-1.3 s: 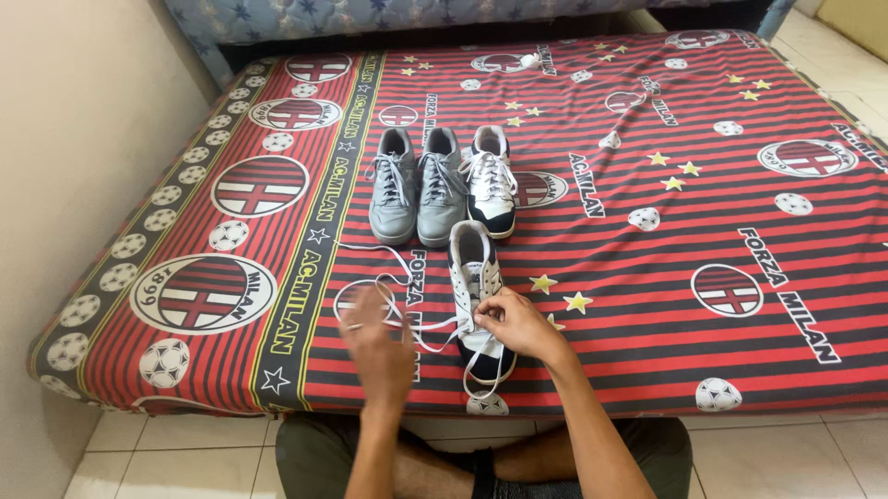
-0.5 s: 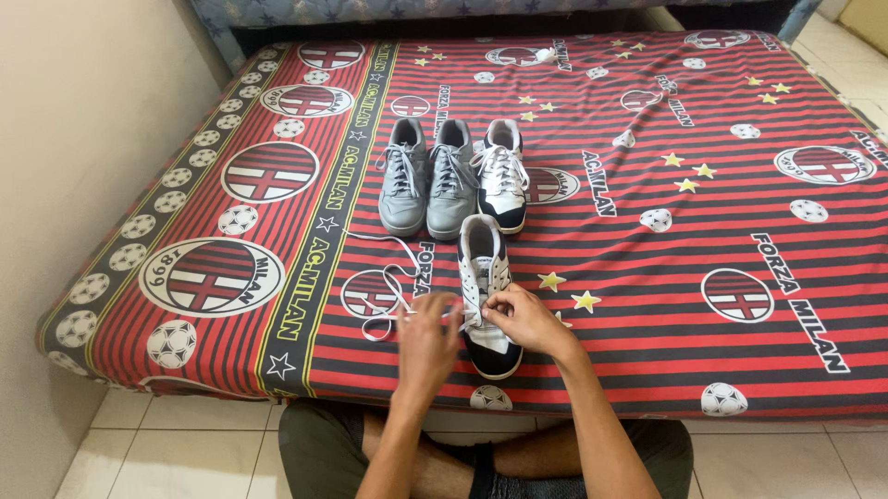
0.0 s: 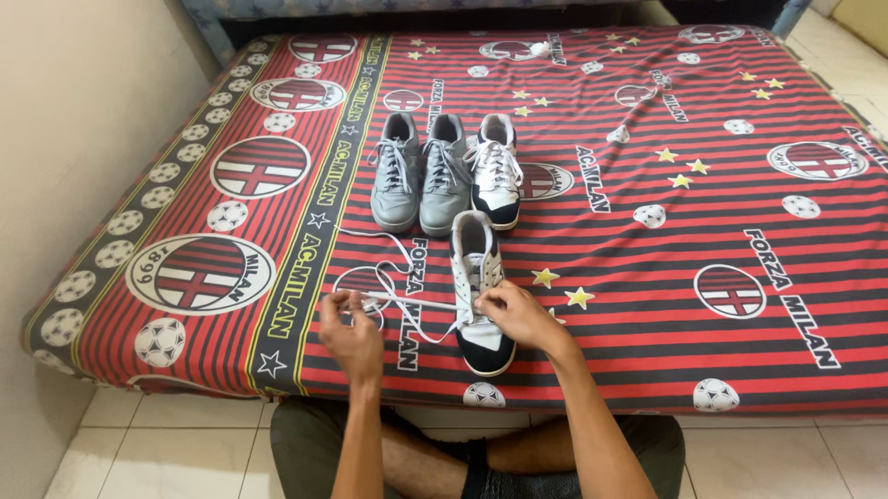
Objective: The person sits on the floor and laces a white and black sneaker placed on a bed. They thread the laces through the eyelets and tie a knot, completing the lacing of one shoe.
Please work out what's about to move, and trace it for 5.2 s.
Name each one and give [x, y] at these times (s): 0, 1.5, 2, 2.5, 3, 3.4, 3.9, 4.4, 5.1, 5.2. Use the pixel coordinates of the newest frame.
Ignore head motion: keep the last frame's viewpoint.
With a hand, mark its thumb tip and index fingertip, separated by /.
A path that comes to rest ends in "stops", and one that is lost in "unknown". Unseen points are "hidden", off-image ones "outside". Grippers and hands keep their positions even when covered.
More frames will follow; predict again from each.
white shoelace: [416, 305] [443, 311] [439, 303] [467, 329] [439, 327] [445, 330] [452, 318] [461, 313] [479, 308] [481, 312]
left hand: [355, 293]/[357, 296] [467, 329]/[459, 311] [441, 309]/[438, 309] [458, 340]/[461, 341] [445, 342]/[447, 316] [411, 358]/[420, 359] [465, 326]/[468, 311] [486, 301]/[484, 296] [493, 307]/[490, 303] [495, 308]/[490, 306]
right hand: [479, 306]/[479, 310] [476, 313]/[477, 304] [485, 313]/[486, 297] [542, 281]/[541, 262] [471, 306]/[457, 301] [519, 284]/[504, 276] [470, 318]/[459, 322] [489, 307]/[506, 298] [508, 302]/[511, 301] [509, 302]/[511, 300]

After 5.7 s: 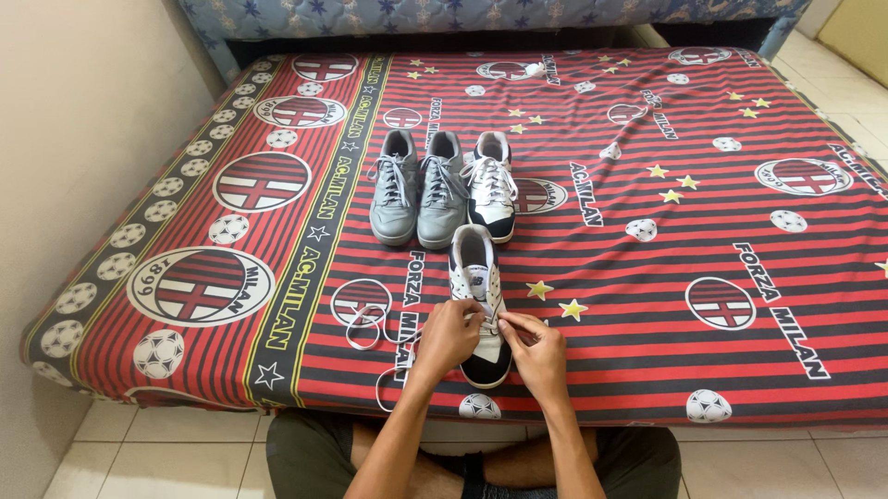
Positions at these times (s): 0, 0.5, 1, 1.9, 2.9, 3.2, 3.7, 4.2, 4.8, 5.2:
white shoelace: [483, 323] [485, 322] [487, 323] [490, 323] [489, 323] [488, 322] [492, 320] [505, 319] [525, 308] [551, 307]
left hand: [481, 313]/[480, 313] [486, 315]/[486, 310] [489, 321]/[483, 317] [485, 313]/[481, 318] [473, 308]/[475, 319] [475, 307]/[479, 318] [473, 309]/[476, 317] [477, 316]/[478, 320] [510, 318]/[507, 310] [546, 323]/[542, 308]
right hand: [501, 322]/[501, 311] [501, 325]/[499, 313] [514, 317]/[513, 309] [514, 311]/[514, 313] [505, 312]/[506, 315] [509, 310]/[509, 310] [522, 302]/[521, 308] [571, 278]/[563, 276] [616, 261]/[599, 247] [586, 261]/[574, 229]

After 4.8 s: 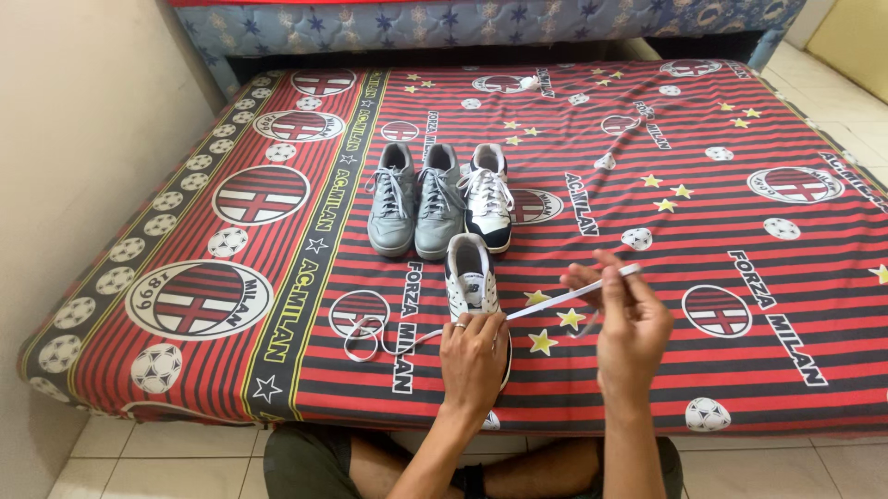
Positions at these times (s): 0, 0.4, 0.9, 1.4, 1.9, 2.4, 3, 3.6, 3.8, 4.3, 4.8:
white shoelace: [520, 313] [545, 312] [508, 322] [508, 323] [495, 312] [477, 329] [474, 324] [468, 323] [469, 329] [438, 310] [444, 317]
left hand: [506, 324]/[503, 315] [541, 328]/[537, 313] [506, 322]/[513, 304] [462, 302]/[478, 274] [504, 304]/[515, 292] [479, 318]/[479, 302] [471, 312]/[451, 305] [461, 313]/[451, 304] [455, 314]/[452, 311] [403, 303]/[382, 296] [417, 299]/[419, 297]
right hand: [610, 266]/[593, 252] [579, 266]/[567, 235] [510, 337]/[491, 334] [570, 310]/[553, 317] [520, 323]/[501, 309] [485, 321]/[476, 310] [478, 308]/[479, 302] [467, 310]/[467, 303] [467, 312]/[468, 306] stops

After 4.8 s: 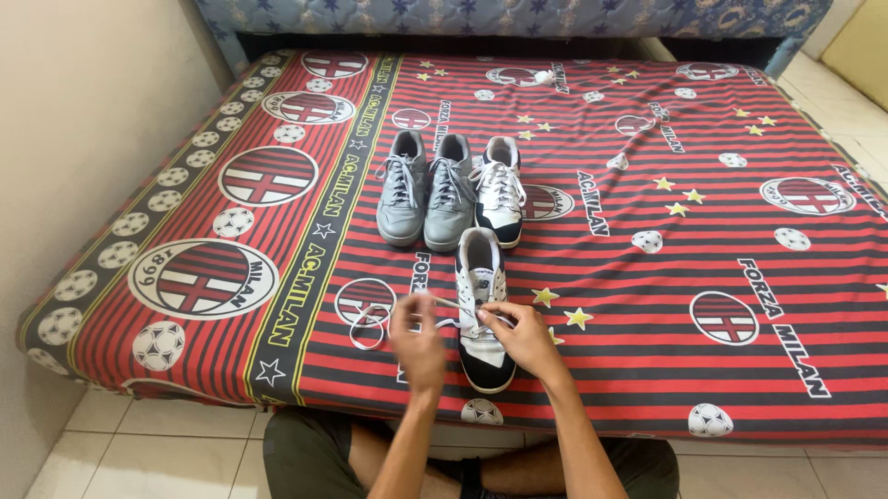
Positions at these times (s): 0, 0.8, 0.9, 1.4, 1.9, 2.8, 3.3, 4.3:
white shoelace: [455, 316] [458, 315] [457, 312] [447, 311] [450, 311] [433, 312] [439, 325] [455, 330]
left hand: [430, 298]/[431, 295] [467, 316]/[464, 313] [470, 315]/[466, 313] [459, 308]/[460, 311] [437, 298]/[443, 305] [451, 305]/[452, 308] [448, 334]/[421, 305] [468, 331]/[479, 315]
right hand: [481, 314]/[482, 308] [484, 315]/[485, 310] [484, 315]/[484, 310] [486, 315]/[487, 312] [490, 308]/[486, 289] [471, 337]/[479, 309] [475, 337]/[478, 314] [487, 319]/[482, 305]

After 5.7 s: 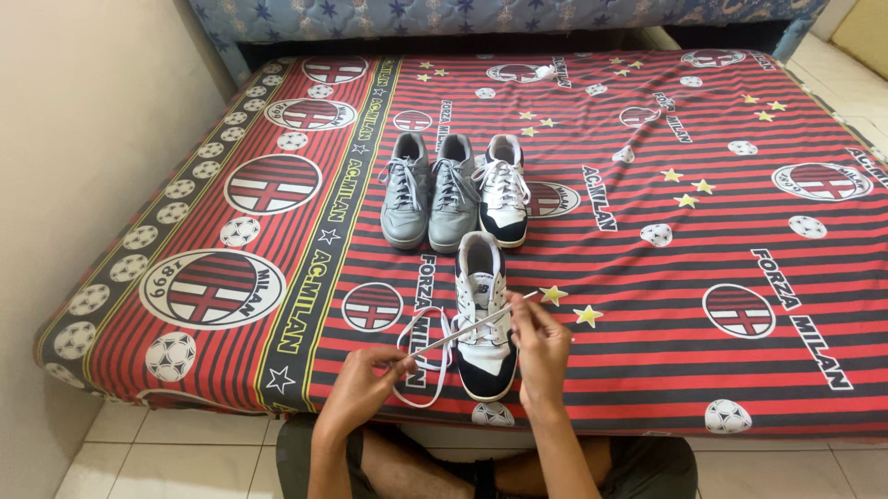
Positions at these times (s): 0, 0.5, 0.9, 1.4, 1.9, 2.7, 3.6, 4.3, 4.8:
white shoelace: [451, 337] [469, 337] [480, 318] [493, 324] [496, 321] [499, 313] [493, 314] [497, 311] [511, 314]
left hand: [413, 359]/[415, 361] [472, 319]/[476, 309] [485, 304]/[482, 303] [488, 310]/[492, 308] [491, 313]/[493, 309] [489, 313]/[489, 311] [488, 314]/[487, 310] [483, 305]/[485, 301] [469, 322]/[463, 310]
right hand: [517, 301]/[506, 296] [481, 339]/[477, 327] [486, 310]/[505, 318] [507, 309]/[505, 308] [504, 319]/[502, 310] [503, 317]/[503, 311] [521, 302]/[519, 301] [506, 308]/[505, 306] [565, 286]/[561, 288]

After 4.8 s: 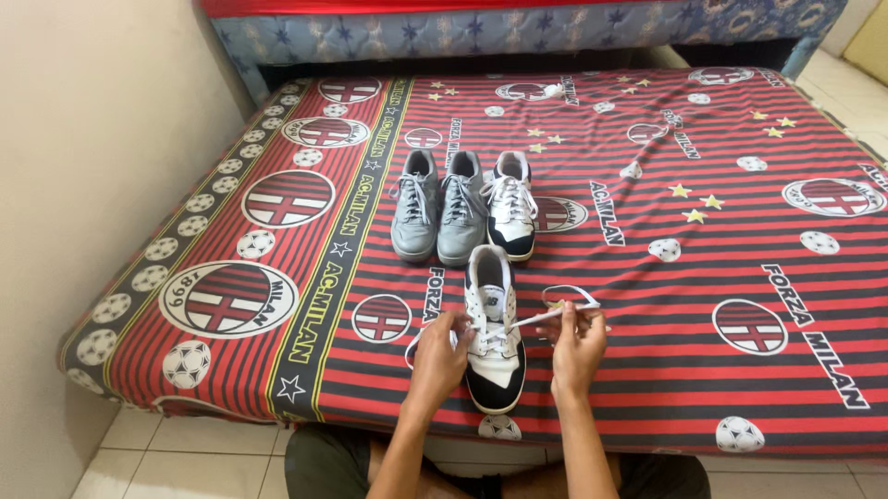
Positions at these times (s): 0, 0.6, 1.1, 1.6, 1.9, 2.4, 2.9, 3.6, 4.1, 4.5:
white shoelace: [513, 324] [503, 323] [511, 333] [524, 333] [521, 335] [509, 331] [538, 367] [486, 321] [477, 328] [474, 330]
left hand: [472, 332]/[466, 320] [441, 317]/[440, 314] [505, 336]/[504, 330] [531, 339]/[524, 325] [487, 345]/[487, 332] [434, 342]/[433, 333] [472, 361]/[481, 344] [478, 318]/[470, 311] [465, 320]/[460, 313] [462, 321]/[458, 313]
right hand: [568, 298]/[563, 299] [568, 305]/[565, 305] [534, 327]/[540, 316] [534, 325]/[545, 318] [553, 325]/[568, 310] [602, 319]/[614, 308] [697, 355]/[696, 343] [491, 314]/[491, 304] [479, 317]/[477, 309] [476, 316]/[475, 310]

